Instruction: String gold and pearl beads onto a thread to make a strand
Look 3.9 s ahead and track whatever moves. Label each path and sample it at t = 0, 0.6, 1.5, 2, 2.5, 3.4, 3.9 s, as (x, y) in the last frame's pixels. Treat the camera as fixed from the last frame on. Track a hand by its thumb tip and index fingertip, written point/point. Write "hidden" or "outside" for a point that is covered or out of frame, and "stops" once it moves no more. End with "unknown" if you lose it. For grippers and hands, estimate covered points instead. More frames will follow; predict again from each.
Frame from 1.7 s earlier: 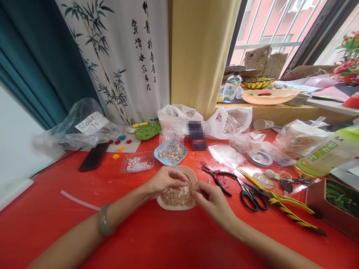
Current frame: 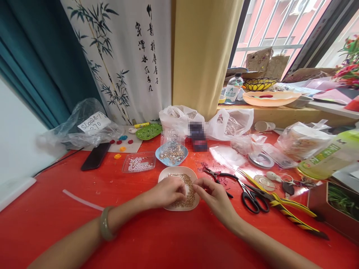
left hand: (185, 197)/(184, 201) (190, 183)/(188, 182) (189, 186)/(189, 184) (188, 185)/(188, 182) (189, 186)/(189, 183) (168, 179)/(173, 182) (167, 184)/(171, 188)
right hand: (195, 185)/(192, 191) (196, 191)/(196, 197) (195, 192)/(195, 199) (196, 193)/(195, 199) (195, 193)/(196, 199) (193, 187)/(192, 193) (193, 188)/(192, 194)

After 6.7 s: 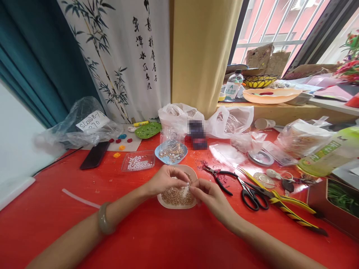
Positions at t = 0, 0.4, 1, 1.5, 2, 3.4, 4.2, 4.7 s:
thread strung with gold and pearl beads: (186, 191) (185, 191) (209, 186) (208, 187) (212, 182) (192, 186) (195, 188) (195, 189)
left hand: (189, 186)/(189, 184) (189, 182)/(189, 183) (179, 200)/(182, 199) (186, 181)/(187, 182) (185, 174)/(184, 173) (189, 182)/(190, 181) (165, 179)/(169, 181) (165, 183)/(167, 185)
right hand: (190, 188)/(193, 196) (190, 186)/(187, 188) (204, 169)/(203, 174) (199, 177)/(198, 183) (189, 194)/(187, 199) (194, 188)/(195, 196) (194, 181)/(194, 182) (195, 184)/(194, 188)

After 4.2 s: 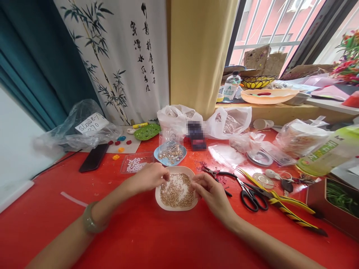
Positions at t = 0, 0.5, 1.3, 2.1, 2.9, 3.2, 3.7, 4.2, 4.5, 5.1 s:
thread strung with gold and pearl beads: (194, 189) (194, 190) (186, 191) (183, 194) (208, 193) (207, 193) (207, 194) (202, 200) (200, 204) (198, 204)
left hand: (164, 180)/(168, 183) (164, 185)/(166, 187) (188, 183)/(187, 182) (187, 184)/(186, 184) (178, 199)/(181, 199) (180, 198)/(181, 202) (183, 196)/(185, 199) (186, 179)/(184, 182) (187, 181)/(187, 183) (189, 185)/(187, 187)
right hand: (193, 183)/(193, 183) (193, 185)/(192, 190) (189, 191)/(189, 201) (187, 189)/(186, 197) (202, 171)/(201, 177) (200, 172)/(198, 179) (198, 174)/(197, 181) (191, 187)/(194, 194) (190, 192)/(193, 198) (192, 195)/(192, 199)

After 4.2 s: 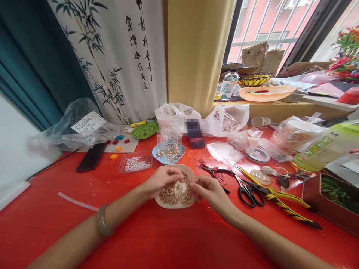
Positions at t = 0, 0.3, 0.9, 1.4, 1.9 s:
thread strung with gold and pearl beads: (200, 197) (199, 201) (196, 202) (197, 202) (186, 191)
left hand: (184, 177)/(183, 180) (186, 179)/(185, 181) (188, 183)/(186, 185) (187, 184)/(186, 186) (185, 184)/(186, 187)
right hand: (190, 184)/(193, 192) (189, 189)/(191, 195) (191, 192)/(191, 196) (190, 193)/(190, 197) (188, 191)/(188, 198)

